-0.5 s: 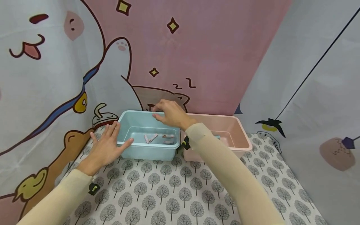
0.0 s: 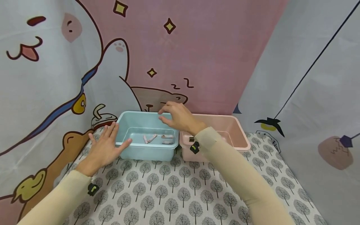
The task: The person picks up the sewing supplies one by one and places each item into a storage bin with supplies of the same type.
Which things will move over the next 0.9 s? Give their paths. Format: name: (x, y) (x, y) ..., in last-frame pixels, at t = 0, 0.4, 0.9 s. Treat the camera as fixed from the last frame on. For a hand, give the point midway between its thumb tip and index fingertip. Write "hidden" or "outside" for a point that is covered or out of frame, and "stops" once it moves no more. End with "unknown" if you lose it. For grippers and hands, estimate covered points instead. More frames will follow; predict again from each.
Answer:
right hand: (162, 117) (172, 123) unknown

